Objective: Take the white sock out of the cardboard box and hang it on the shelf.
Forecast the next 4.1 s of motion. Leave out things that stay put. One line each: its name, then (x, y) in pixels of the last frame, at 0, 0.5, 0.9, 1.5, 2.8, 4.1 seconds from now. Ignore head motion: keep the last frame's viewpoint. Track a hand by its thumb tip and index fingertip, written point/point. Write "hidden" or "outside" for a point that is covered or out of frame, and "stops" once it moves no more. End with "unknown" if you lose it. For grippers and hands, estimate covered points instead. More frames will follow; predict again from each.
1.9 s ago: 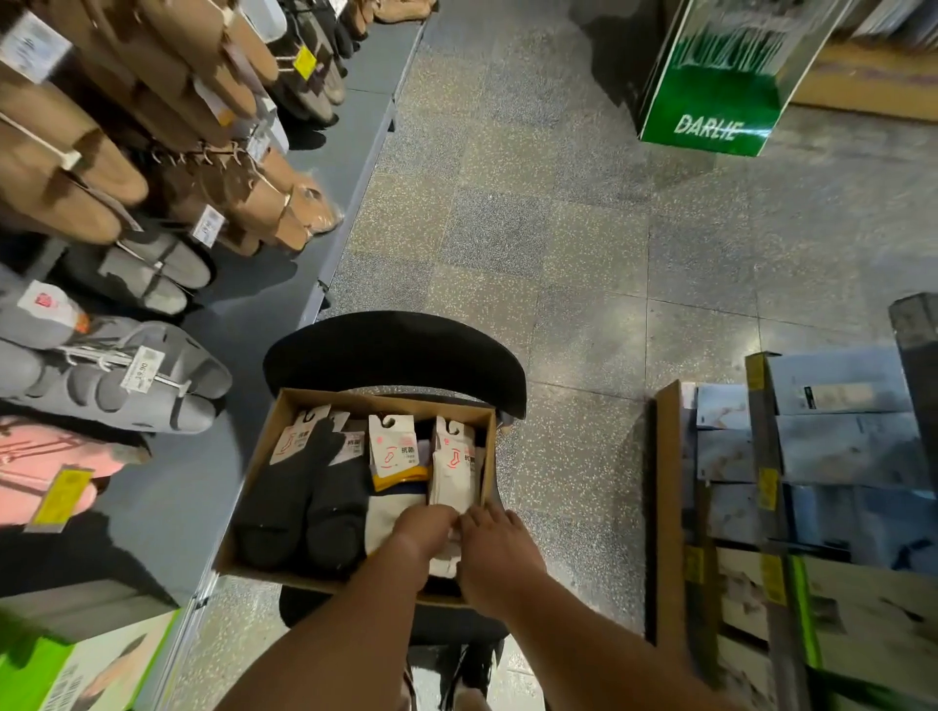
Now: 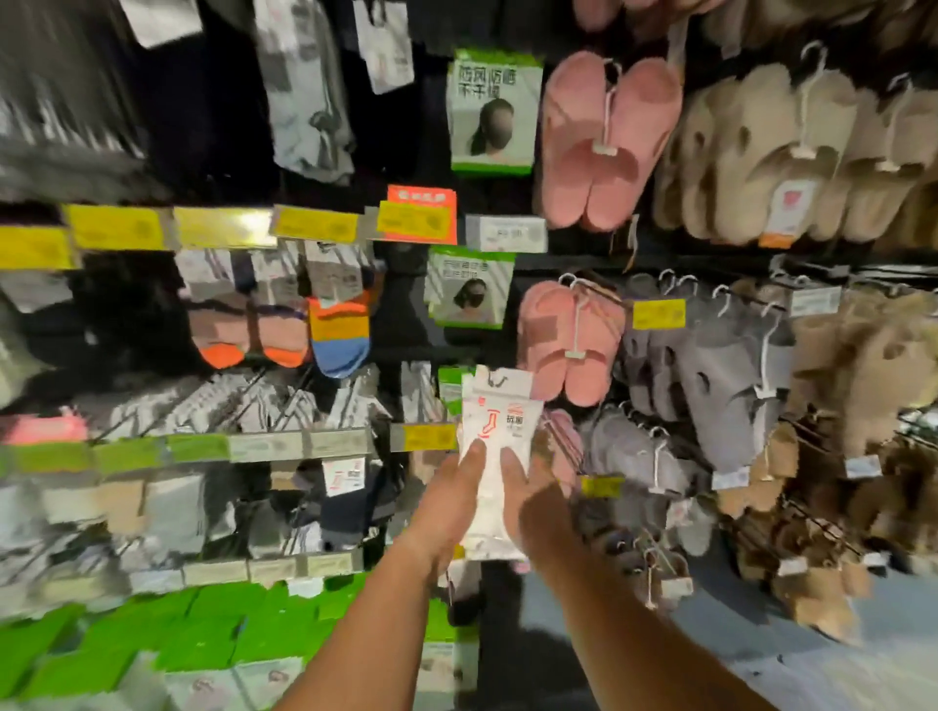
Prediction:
white socks with card label: (495, 457) (411, 408) (422, 404) (426, 405) (412, 301) hidden
white socks with card label: hidden hidden (382, 380) (382, 385) (374, 388) (405, 319)
left hand: (483, 440)/(486, 456) (396, 394)/(400, 400) (390, 389)/(396, 384) (383, 391)/(387, 383) (363, 384)/(366, 376) (357, 364)/(369, 360)
right hand: (503, 449)/(523, 455) (406, 398)/(421, 423) (425, 388)/(431, 391) (431, 377)/(421, 380) (433, 297)/(443, 277) (415, 299)/(410, 309)

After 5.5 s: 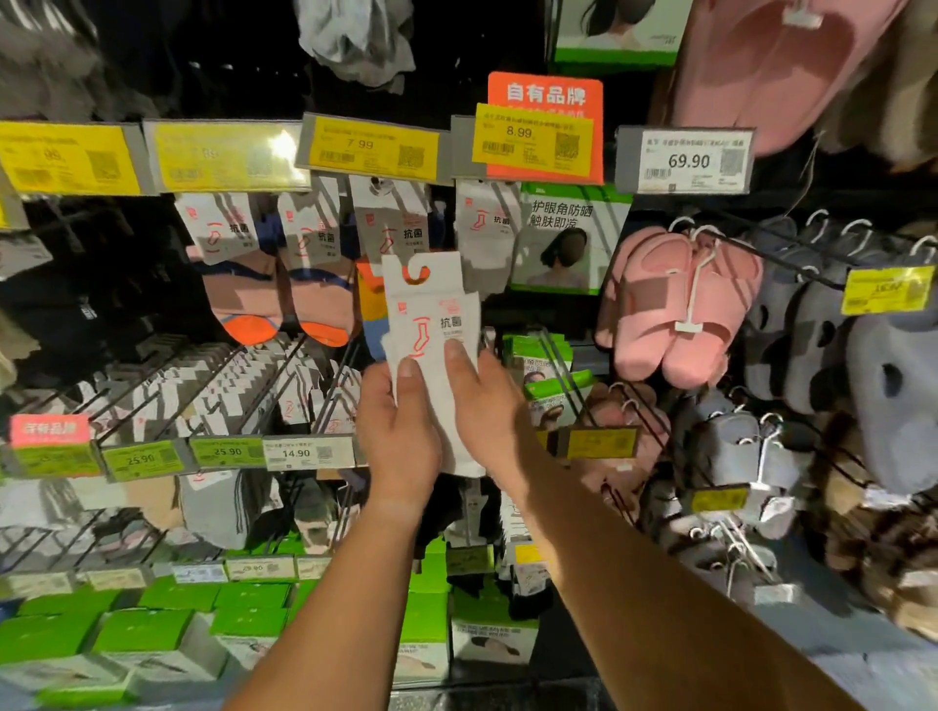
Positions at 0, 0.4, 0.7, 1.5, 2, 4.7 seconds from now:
white socks with card label: (435, 352) (507, 298) (507, 298) (486, 269) stops
left hand: (404, 362)/(419, 366) (472, 286)/(469, 332) (472, 257)/(462, 315) (471, 352)/(452, 373) (776, 502)/(741, 491) outside
right hand: (452, 342)/(442, 363) (529, 289)/(523, 310) (530, 255)/(522, 295) (505, 348)/(510, 372) (834, 548)/(835, 559) outside

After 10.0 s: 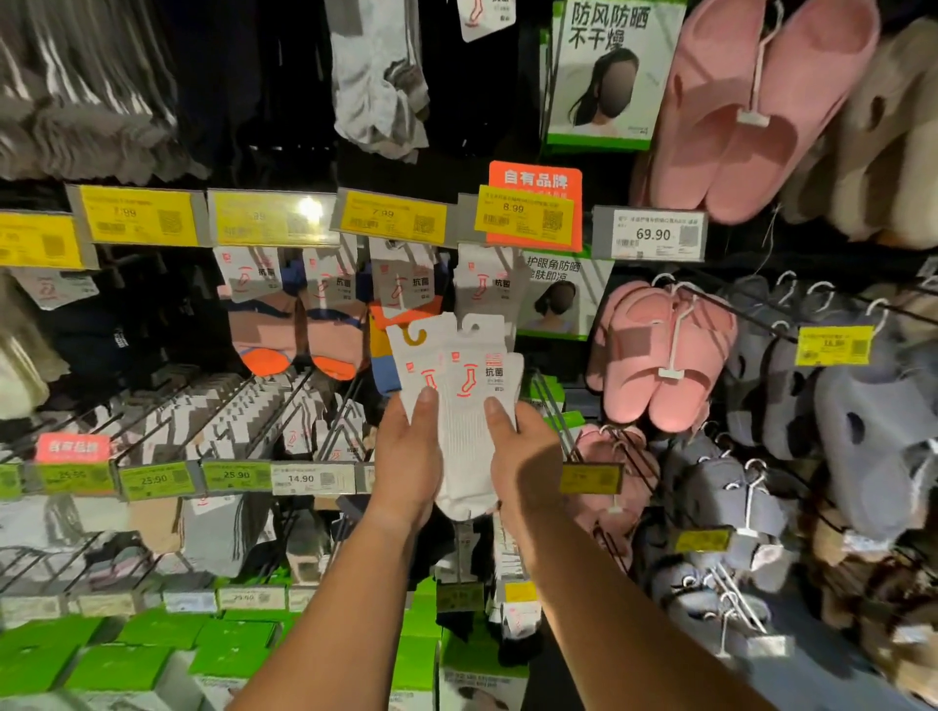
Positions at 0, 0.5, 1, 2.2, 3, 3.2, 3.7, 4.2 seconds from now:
white socks with card label: (476, 418) (505, 343) (488, 320) hidden hidden hidden hidden hidden
white socks with card label: (418, 374) (437, 412) (431, 407) (502, 329) (572, 394) stops
left hand: (428, 388)/(439, 377) (419, 386)/(432, 371) (405, 384)/(423, 379) (469, 295)/(472, 336) (605, 456)/(583, 466) outside outside outside
right hand: (490, 403)/(478, 403) (525, 331)/(511, 321) (505, 304)/(515, 316) (513, 300)/(507, 321) (626, 458)/(623, 481) outside outside outside

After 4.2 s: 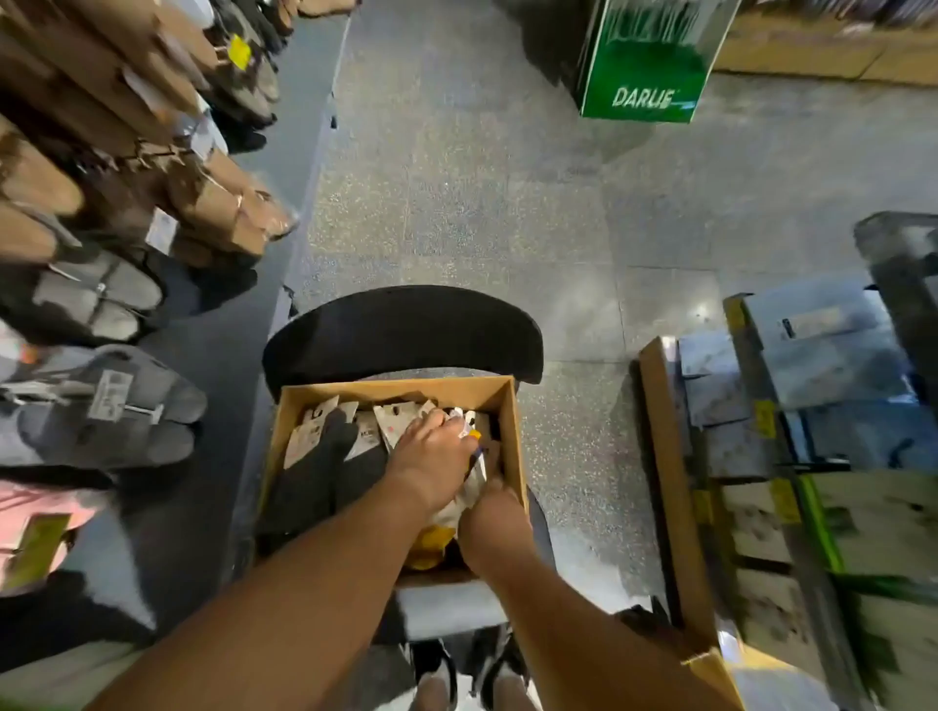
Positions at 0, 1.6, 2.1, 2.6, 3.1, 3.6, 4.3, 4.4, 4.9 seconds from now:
white socks with card label: hidden hidden hidden (476, 443) (441, 396) hidden hidden hidden hidden

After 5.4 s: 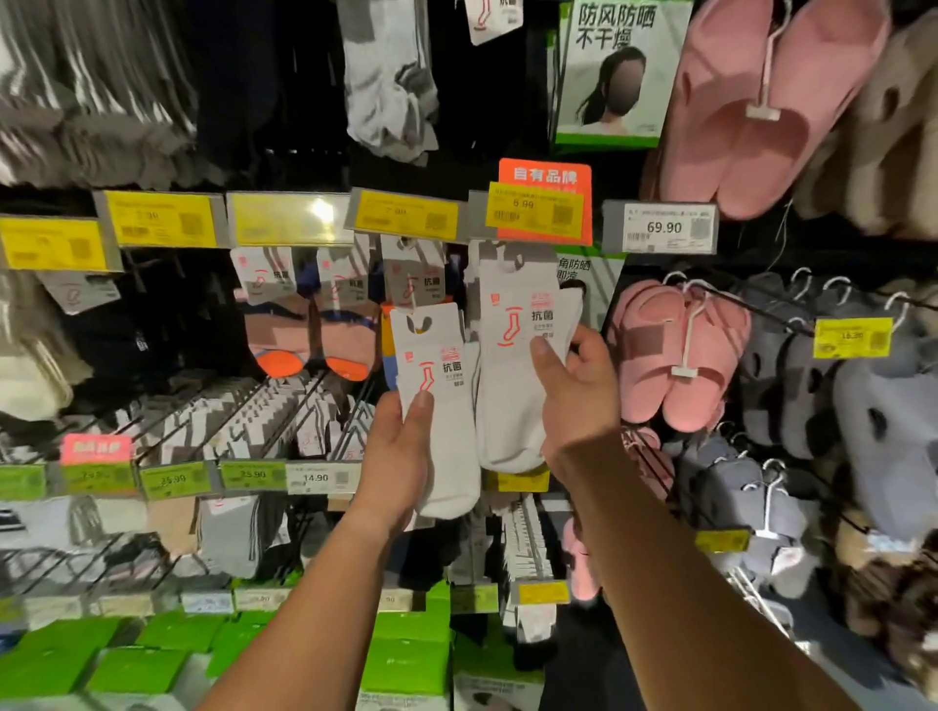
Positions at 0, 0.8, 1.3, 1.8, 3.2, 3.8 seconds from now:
white socks with card label: (519, 364) (499, 319) hidden hidden hidden hidden
white socks with card label: (438, 410) (439, 403) (516, 371) (512, 339) hidden hidden
white socks with card label: hidden hidden (443, 391) (430, 388) (511, 347) (505, 329)
left hand: (424, 394)/(433, 380) (427, 390)/(426, 377) (418, 374)/(432, 364) (407, 367)/(421, 356) (489, 301)/(498, 339) (490, 366)/(469, 394)
right hand: (534, 344)/(539, 327) (518, 306)/(540, 313) (527, 361)/(516, 363) (526, 304)/(525, 336) (535, 311)/(528, 342) (527, 359)/(533, 390)

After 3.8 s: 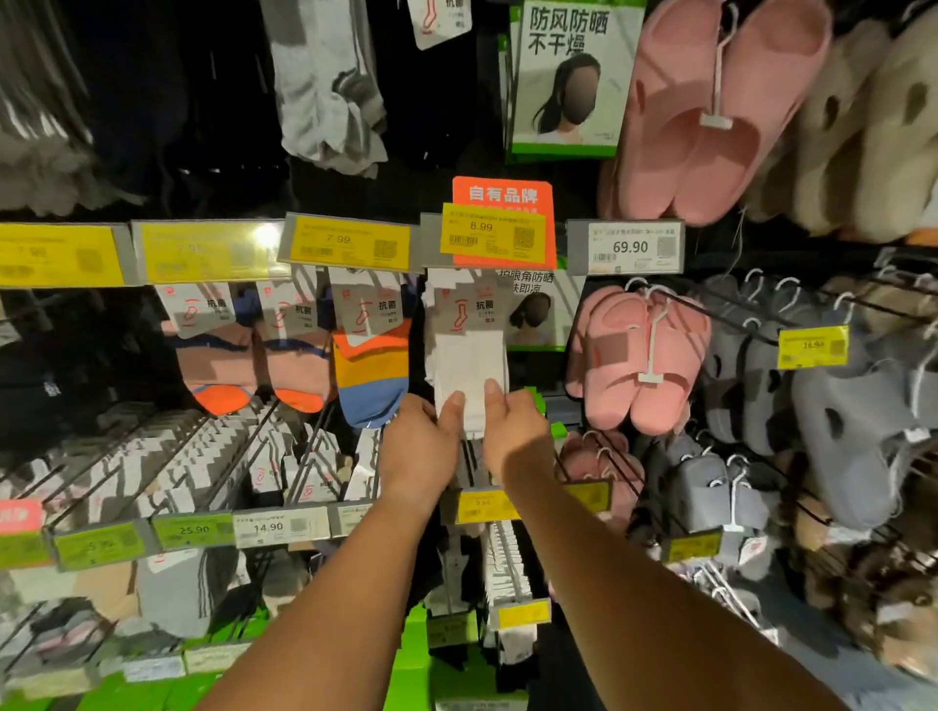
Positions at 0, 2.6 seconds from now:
left hand: (455, 392)/(434, 422) outside

